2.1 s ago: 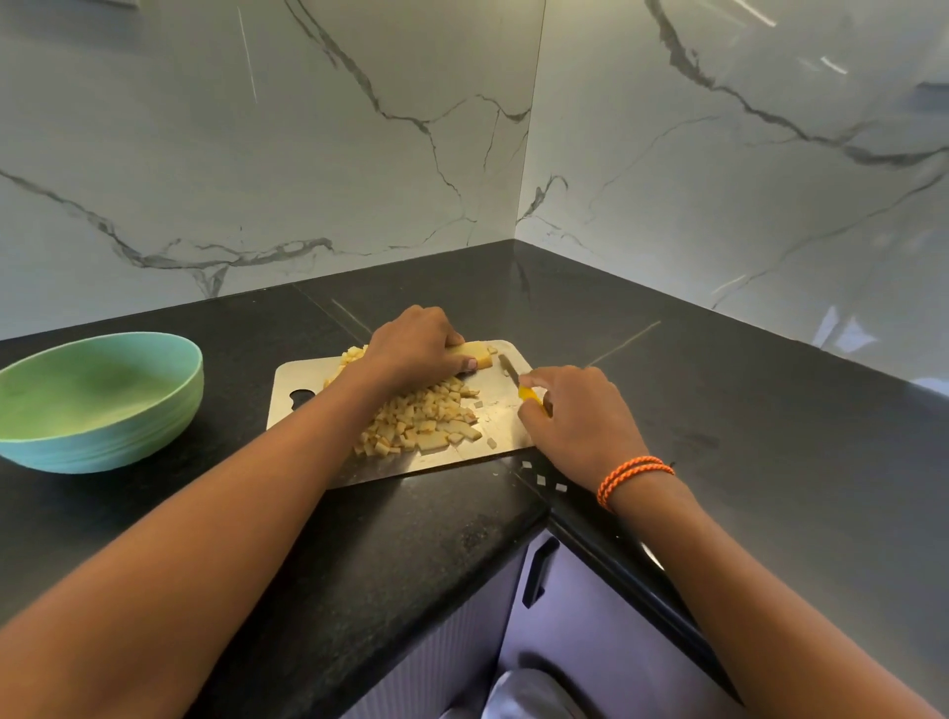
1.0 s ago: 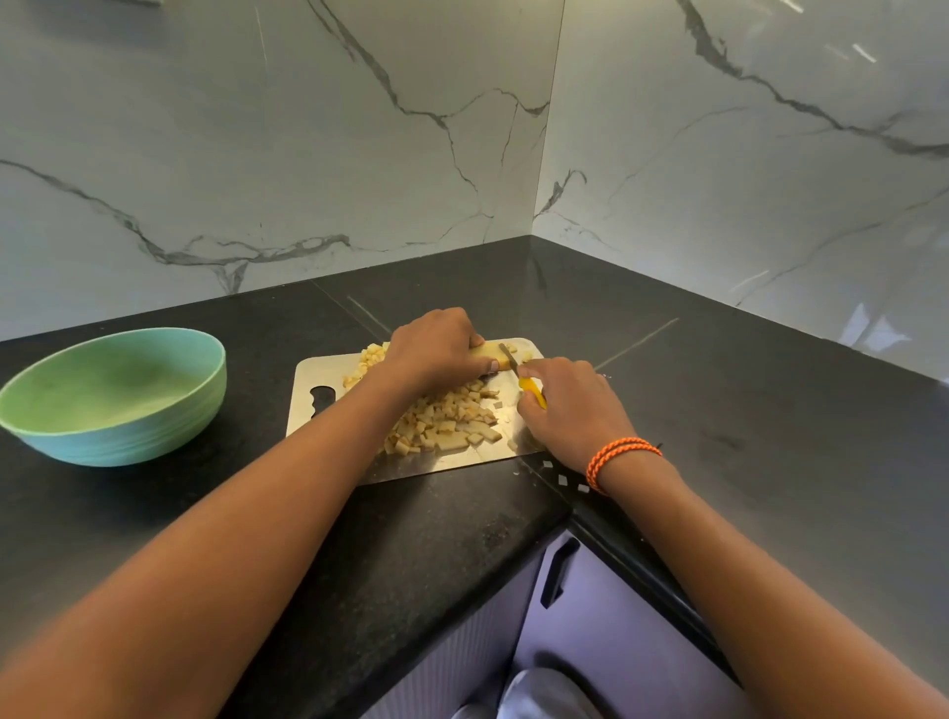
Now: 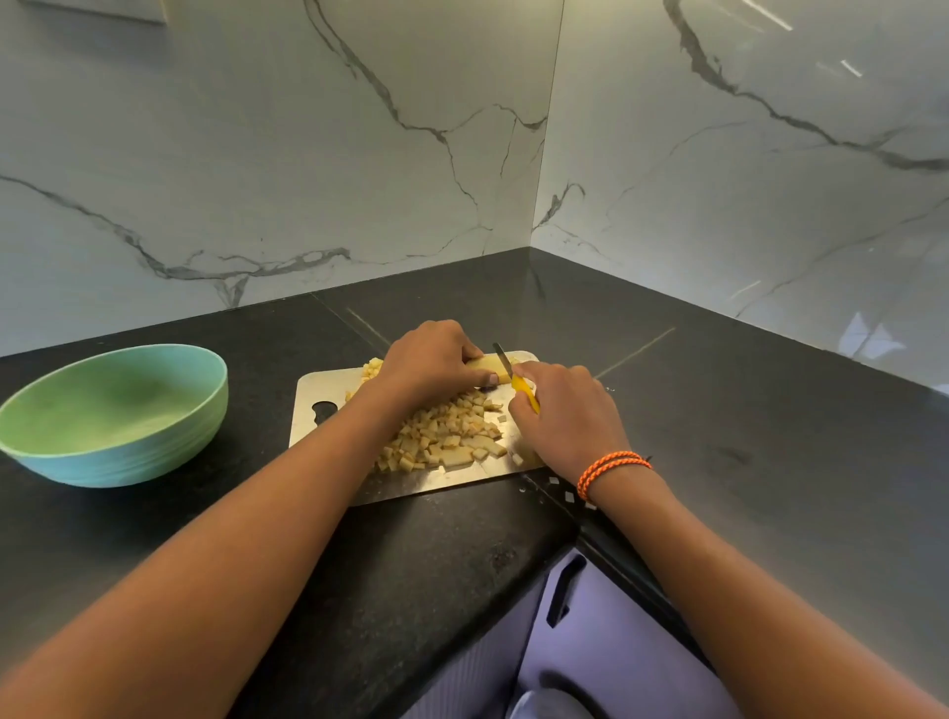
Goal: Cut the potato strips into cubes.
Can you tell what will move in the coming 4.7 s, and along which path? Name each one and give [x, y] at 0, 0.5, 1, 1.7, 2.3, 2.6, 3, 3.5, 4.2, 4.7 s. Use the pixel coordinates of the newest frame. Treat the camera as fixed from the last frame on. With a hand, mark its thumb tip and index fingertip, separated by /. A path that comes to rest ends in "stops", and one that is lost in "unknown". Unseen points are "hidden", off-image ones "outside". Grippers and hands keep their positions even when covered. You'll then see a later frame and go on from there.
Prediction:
yellow-handled knife: [519, 383] [511, 390] [535, 413] [511, 388] [510, 393] [527, 416] [524, 391] [504, 392] [530, 419] [511, 387]
left hand: [500, 369]/[481, 357] [498, 369]/[479, 364] [497, 367]/[479, 353] [495, 373]/[476, 362] [494, 372]/[476, 361] [492, 370]/[475, 361] [491, 375]/[471, 364] [488, 374]/[468, 362] [484, 372]/[468, 363] [476, 370]/[465, 362]
right hand: [516, 383]/[510, 354] [507, 389]/[506, 374] [537, 414]/[526, 386] [511, 382]/[505, 363] [502, 392]/[499, 369] [523, 418]/[514, 388] [526, 395]/[517, 365] [501, 393]/[494, 368] [529, 424]/[519, 394] [514, 390]/[504, 364]

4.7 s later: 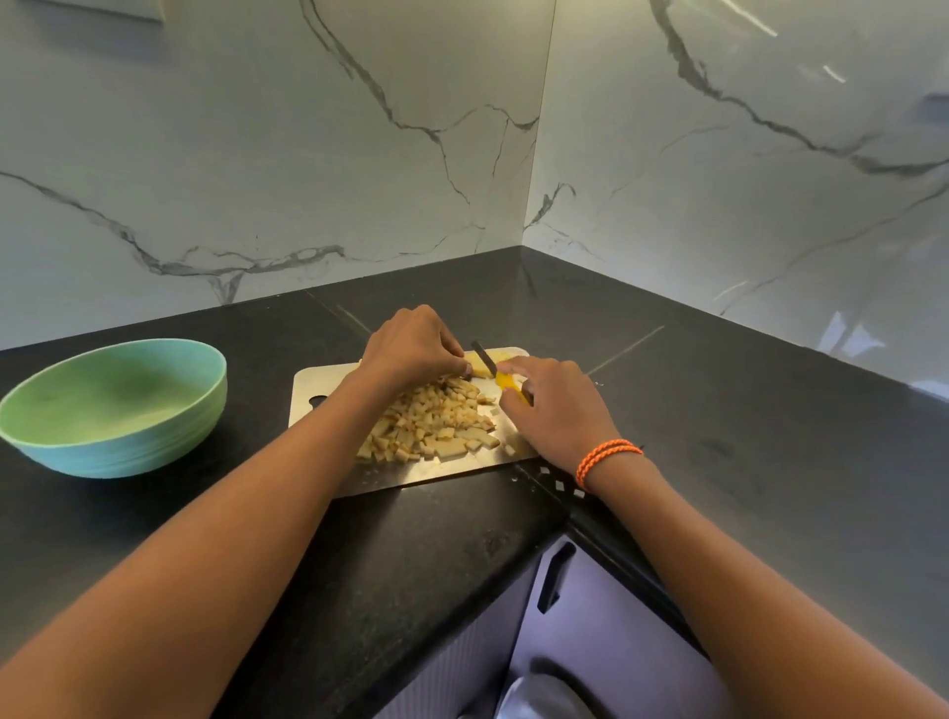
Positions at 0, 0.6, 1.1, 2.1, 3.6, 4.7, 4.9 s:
yellow-handled knife: [504, 381] [494, 390] [520, 413] [550, 371] [542, 375] hidden hidden
left hand: [470, 365]/[458, 357] [476, 362]/[461, 358] [473, 365]/[460, 357] [433, 348]/[463, 357] [437, 334]/[461, 342] [393, 335]/[423, 330] [389, 328]/[420, 322]
right hand: [506, 383]/[497, 358] [489, 391]/[482, 370] [526, 418]/[513, 393] [549, 371]/[544, 347] [552, 381]/[541, 363] [472, 354]/[442, 347] [495, 349]/[465, 342]

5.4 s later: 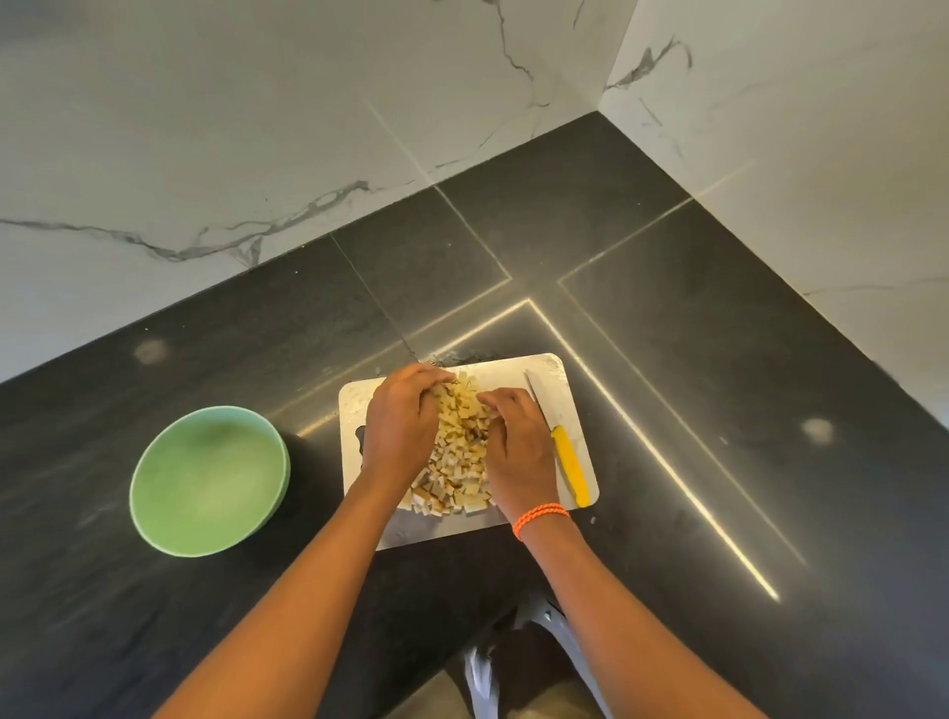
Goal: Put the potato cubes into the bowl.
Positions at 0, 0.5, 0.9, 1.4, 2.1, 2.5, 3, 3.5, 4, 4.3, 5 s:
left hand: [420, 387]/[447, 377] [436, 404]/[452, 396] [419, 408]/[440, 406] [416, 422]/[442, 421] [414, 439]/[441, 439] [410, 439]/[439, 438] [401, 443]/[431, 442] [376, 431]/[405, 425] [383, 426]/[382, 397] [391, 421]/[396, 393] [374, 423]/[379, 400]
right hand: [499, 413]/[481, 397] [545, 451]/[536, 444] [569, 446]/[556, 434] [608, 527]/[604, 507] [546, 551]/[546, 519] [541, 567]/[533, 535] [527, 533]/[528, 517] [526, 419]/[519, 411] [503, 427]/[510, 391] [514, 424]/[497, 403] [454, 372]/[428, 367]

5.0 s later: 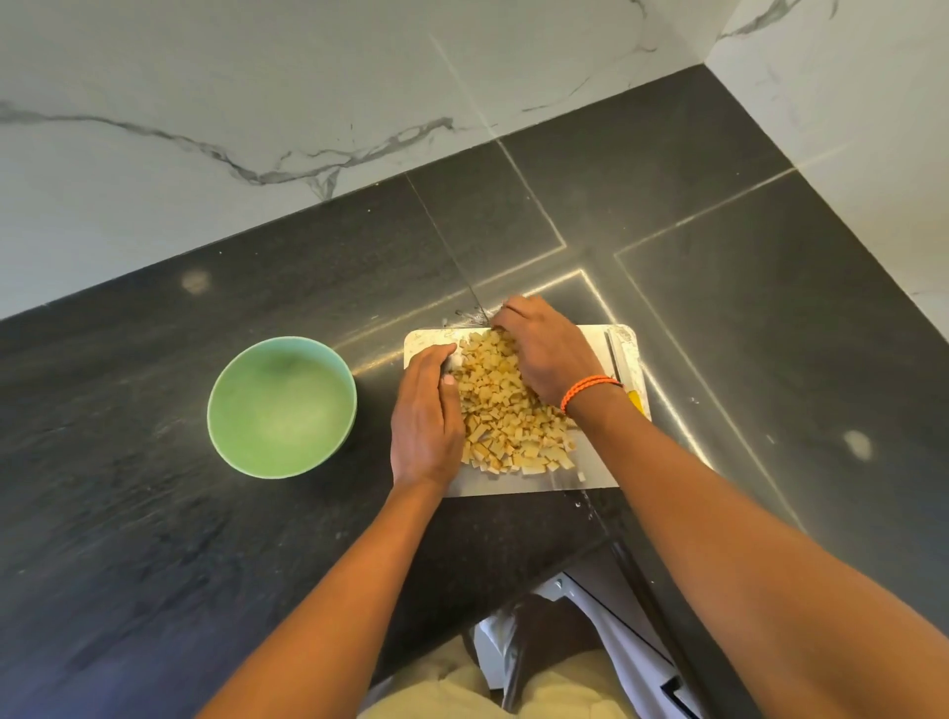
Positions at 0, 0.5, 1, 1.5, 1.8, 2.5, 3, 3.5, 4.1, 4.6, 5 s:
green bowl: [282, 406] [282, 406] [282, 406] [282, 406] [282, 406] [282, 406] [291, 412] [310, 406] [336, 399] stops
diced potato cubes: [504, 406] [504, 406] [494, 396] [495, 403] [510, 376] [421, 368] [286, 378] [328, 367] [337, 385] [347, 405] [347, 405]
left hand: [445, 373]/[449, 351] [453, 377]/[459, 351] [458, 380]/[462, 347] [468, 379]/[469, 351] [467, 367]/[471, 342] [369, 335]/[415, 318] [261, 377]/[292, 373] [303, 345]/[340, 333] [272, 347]/[326, 341] [310, 330]/[359, 323] [464, 351]/[485, 338]
right hand: [526, 332]/[499, 324] [602, 357]/[583, 347] [475, 397]/[494, 347] [497, 376]/[505, 357] [506, 345]/[514, 338] [418, 326]/[407, 328] [281, 360]/[276, 376] [334, 344]/[327, 347] [327, 348]/[330, 350] [406, 352]/[367, 348] [543, 370]/[521, 369]

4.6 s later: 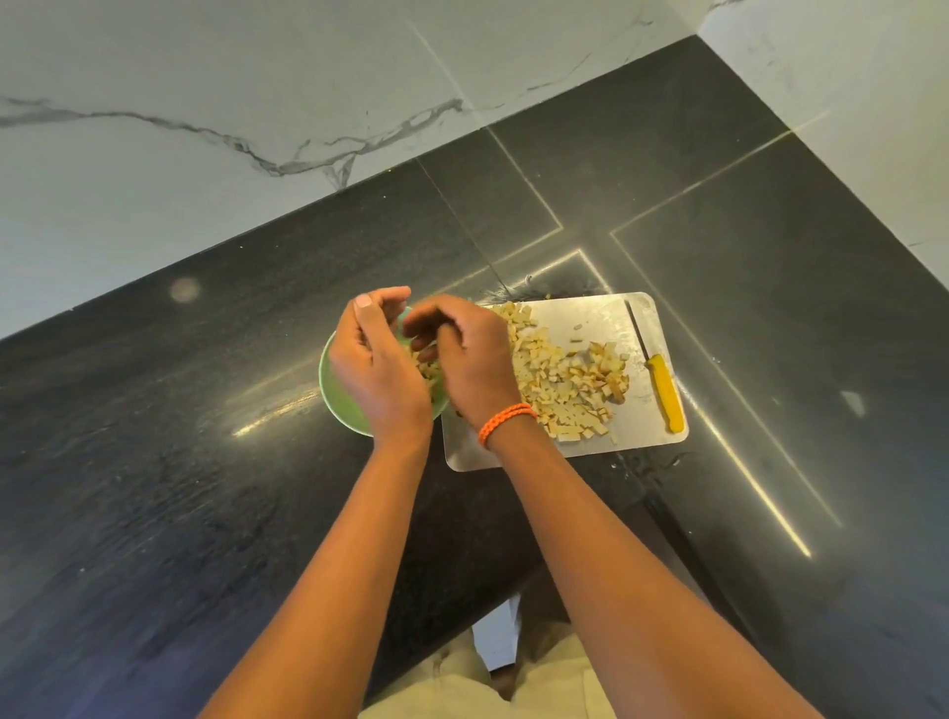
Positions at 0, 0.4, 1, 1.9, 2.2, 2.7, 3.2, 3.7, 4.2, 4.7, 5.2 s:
diced potato cubes: [558, 378] [558, 378] [558, 378] [558, 378] [558, 378] [536, 375] [563, 372] [538, 366] [536, 378] [580, 326] [460, 325]
left hand: [358, 308]/[403, 300] [504, 321]/[521, 308] [520, 314]/[526, 305] [490, 316]/[505, 306] [484, 320]/[494, 303] [477, 327]/[479, 294] [516, 328]/[527, 312] [502, 332]/[515, 315] [508, 336]/[517, 318] [518, 311]/[533, 295] [411, 301]/[443, 286]
right hand: [448, 326]/[411, 324] [576, 336]/[554, 337] [602, 336]/[587, 326] [582, 315]/[560, 310] [557, 309]/[541, 293] [495, 338]/[502, 333] [616, 343]/[599, 329] [522, 358]/[538, 317] [537, 350]/[545, 348] [571, 297]/[564, 315] [457, 289]/[444, 313]

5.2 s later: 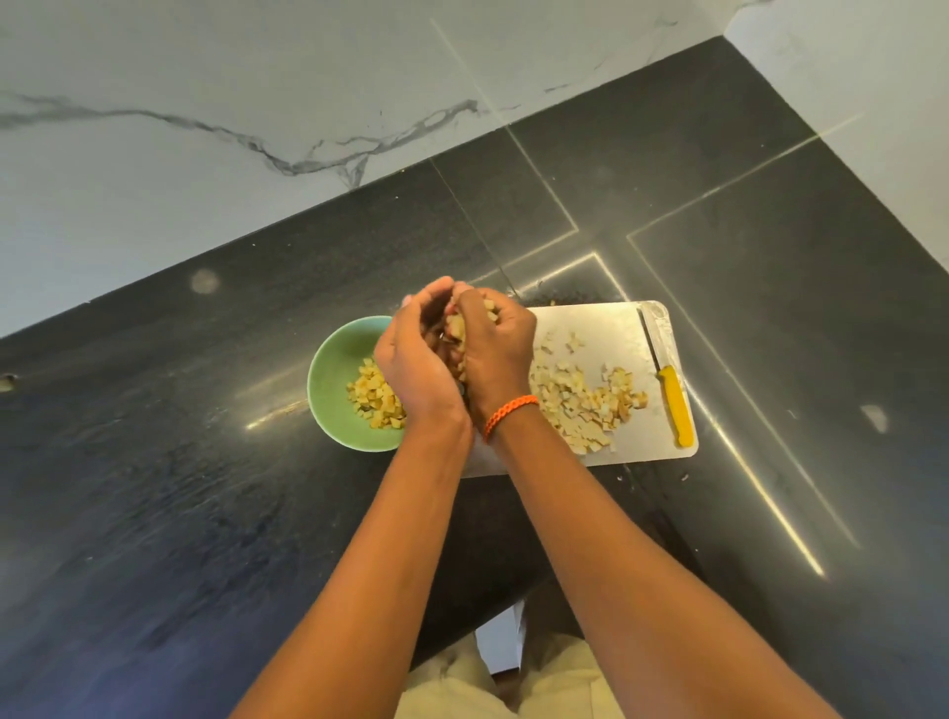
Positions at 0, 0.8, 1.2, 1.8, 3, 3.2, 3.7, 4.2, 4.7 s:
diced potato cubes: [466, 331] [413, 368] [390, 384] stops
diced potato cubes: [581, 402] [581, 402] [581, 402] [560, 389] [553, 370] [556, 364] [565, 377] [558, 380] [566, 347]
left hand: [417, 305]/[450, 291] [403, 316]/[428, 300] [525, 335]/[544, 325] [537, 346]/[544, 329] [517, 344]/[530, 325] [533, 351]/[541, 328] [541, 344]/[555, 337] [528, 340]/[554, 343] [529, 318]/[558, 317]
right hand: [464, 294]/[450, 318] [433, 316]/[419, 313] [629, 353]/[608, 347] [578, 352]/[564, 344] [531, 384]/[557, 328] [531, 397]/[547, 341] [536, 391]/[540, 352] [532, 379]/[534, 346] [566, 324]/[565, 345]

